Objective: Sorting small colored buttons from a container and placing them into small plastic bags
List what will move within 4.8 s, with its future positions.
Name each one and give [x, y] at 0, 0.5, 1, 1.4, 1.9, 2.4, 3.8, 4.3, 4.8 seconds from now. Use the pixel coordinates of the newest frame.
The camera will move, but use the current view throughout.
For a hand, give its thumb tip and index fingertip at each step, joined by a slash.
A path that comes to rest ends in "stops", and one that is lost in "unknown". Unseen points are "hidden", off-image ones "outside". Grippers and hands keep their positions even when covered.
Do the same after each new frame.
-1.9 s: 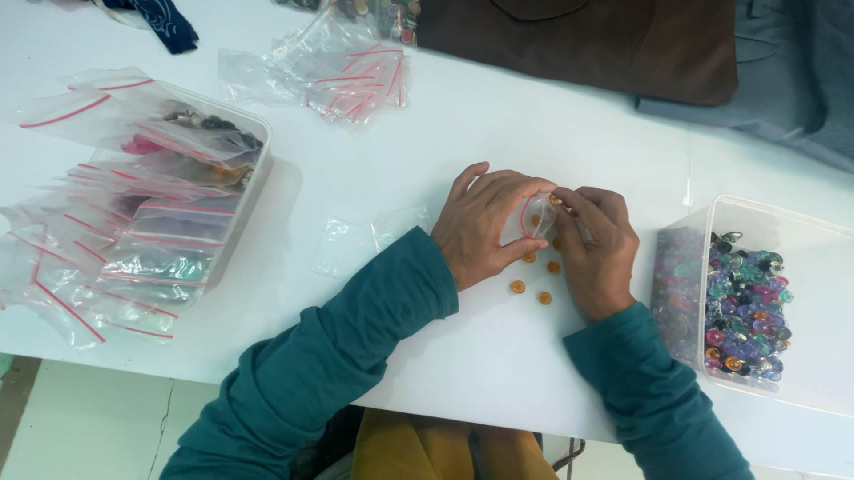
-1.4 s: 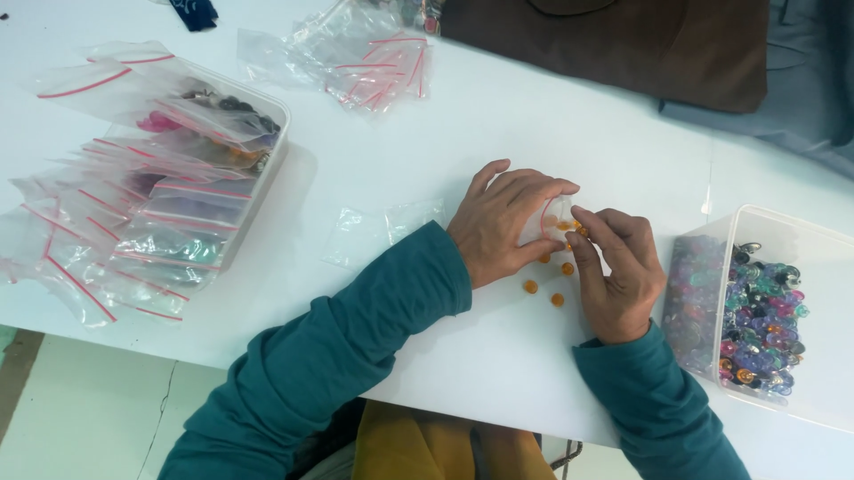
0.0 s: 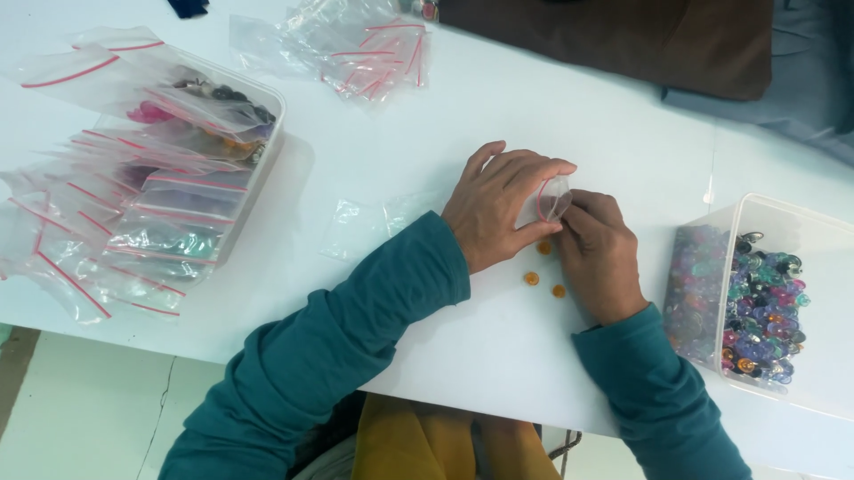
left hand: [563, 227]/[569, 165] [565, 230]/[571, 169] [566, 239]/[579, 180] [562, 238]/[578, 180] [565, 241]/[578, 182] [563, 232]/[572, 171] [564, 242]/[577, 183] stops
right hand: [551, 219]/[552, 207] [572, 210]/[571, 196] [577, 224]/[577, 205] [576, 225]/[574, 203] [581, 226]/[577, 207] [566, 233]/[573, 215] [579, 224]/[579, 204] [579, 224]/[580, 204] [594, 221]/[594, 205]

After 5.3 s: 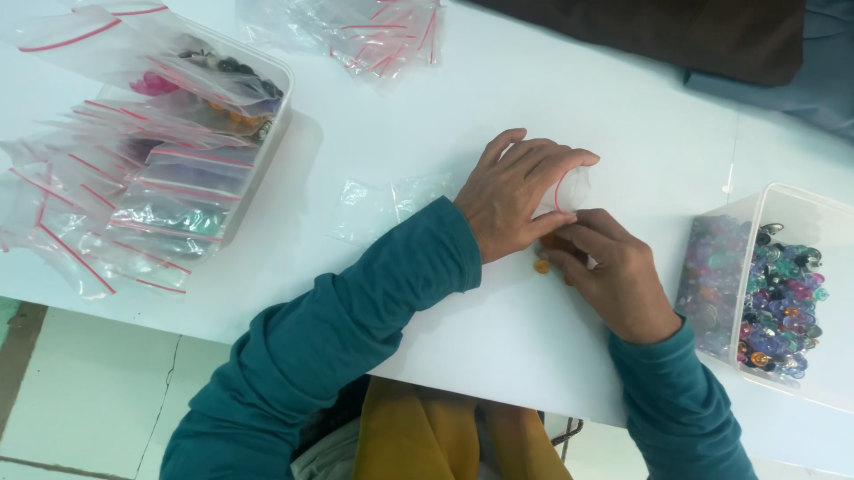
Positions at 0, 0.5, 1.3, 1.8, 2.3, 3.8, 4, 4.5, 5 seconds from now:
small clear zip bag with red seal: [570, 191] [571, 193] [575, 209] [569, 185] [568, 188] [579, 230] [590, 226] [582, 218] [605, 196]
orange button: [580, 236] [576, 225] [598, 220] hidden hidden hidden hidden hidden hidden
left hand: [576, 216]/[592, 154] [577, 218]/[593, 158] [583, 234]/[598, 183] [574, 212]/[589, 155] [574, 213]/[589, 158] [594, 276]/[614, 203] [594, 258]/[629, 203] [589, 213]/[628, 177] [587, 224]/[594, 158]
right hand: [544, 252]/[549, 231] [569, 233]/[576, 216] [590, 224]/[599, 204] [567, 273]/[566, 225] [536, 274]/[529, 255] [640, 238]/[622, 221] [632, 235]/[648, 189] [563, 249]/[569, 227] [588, 214]/[599, 212]

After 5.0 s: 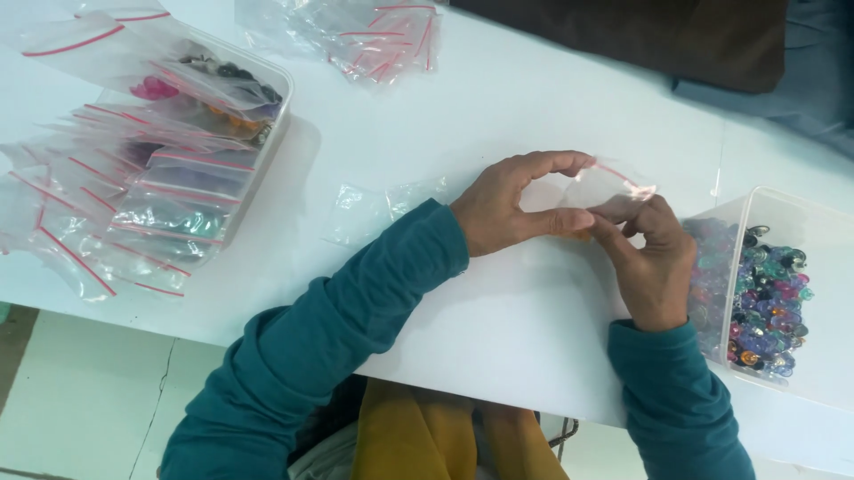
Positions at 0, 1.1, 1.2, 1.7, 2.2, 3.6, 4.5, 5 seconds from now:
small clear zip bag with red seal: [600, 197] [594, 200] [597, 197] [595, 213] [593, 231] [603, 208] [606, 197] [615, 196]
left hand: [583, 224]/[589, 160] [560, 235]/[543, 225] [557, 232]/[543, 220] [561, 214]/[551, 218] [567, 242]/[548, 230] [574, 215]/[562, 217] [579, 206]/[568, 210] [591, 210]/[581, 215]
right hand: [584, 215]/[595, 212] [567, 224]/[568, 219] [570, 224]/[567, 217] [575, 223]/[571, 217] [572, 224]/[575, 222] [601, 210]/[589, 217] [589, 218]/[586, 218] [603, 213]/[599, 211]

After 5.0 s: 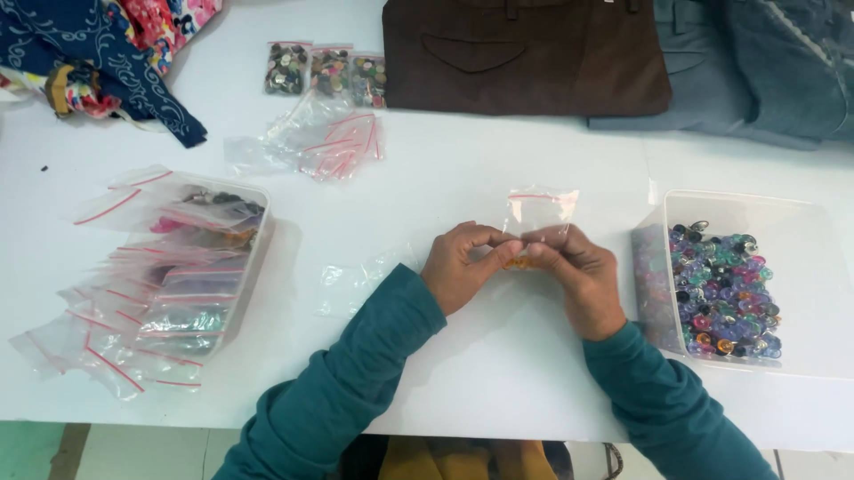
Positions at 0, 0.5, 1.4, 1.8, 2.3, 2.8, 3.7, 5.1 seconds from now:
small clear zip bag with red seal: [536, 229] [541, 234] [529, 238] [517, 230] [531, 235] [530, 241] [521, 252] [521, 247]
left hand: [517, 246]/[516, 251] [523, 252]/[519, 258] [520, 246]/[515, 244] [512, 241]/[509, 240] [518, 246]/[516, 244] [520, 247]/[516, 245] [519, 249]/[514, 244] [505, 235]/[496, 232]
right hand: [530, 245]/[530, 244] [552, 226]/[550, 234] [547, 232]/[549, 230] [517, 254]/[524, 253] [519, 252]/[527, 242] [531, 241]/[541, 239] [546, 242]/[543, 242] [556, 237]/[556, 232]

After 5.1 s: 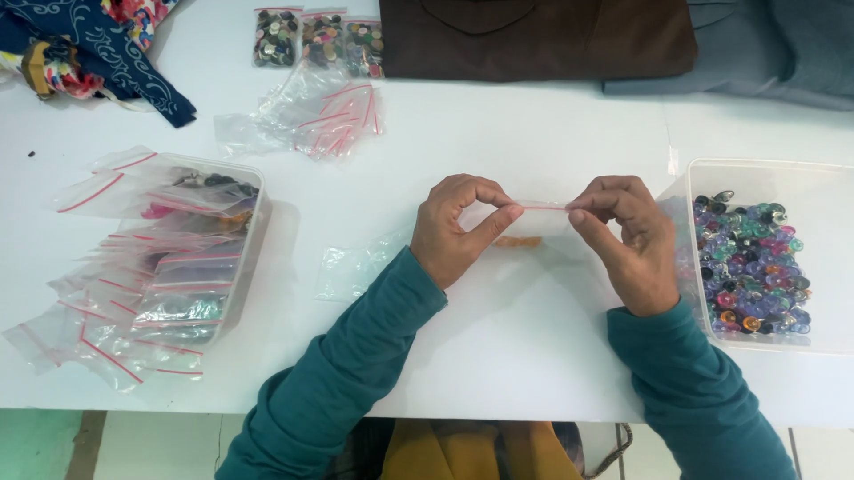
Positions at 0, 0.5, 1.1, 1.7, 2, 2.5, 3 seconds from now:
small clear zip bag with red seal: [534, 224] [536, 224] [538, 230] [543, 236] [541, 223] [536, 225] [486, 224]
left hand: [517, 211]/[507, 208] [513, 209]/[507, 205] [510, 219]/[506, 215] [521, 232]/[517, 230] [510, 222]/[510, 218] [510, 218]/[509, 211] [454, 198]/[457, 194]
right hand: [572, 212]/[571, 206] [577, 213]/[577, 208] [577, 219]/[580, 216] [547, 229]/[550, 219] [560, 226]/[565, 207] [519, 235]/[529, 222] [474, 248]/[482, 252]

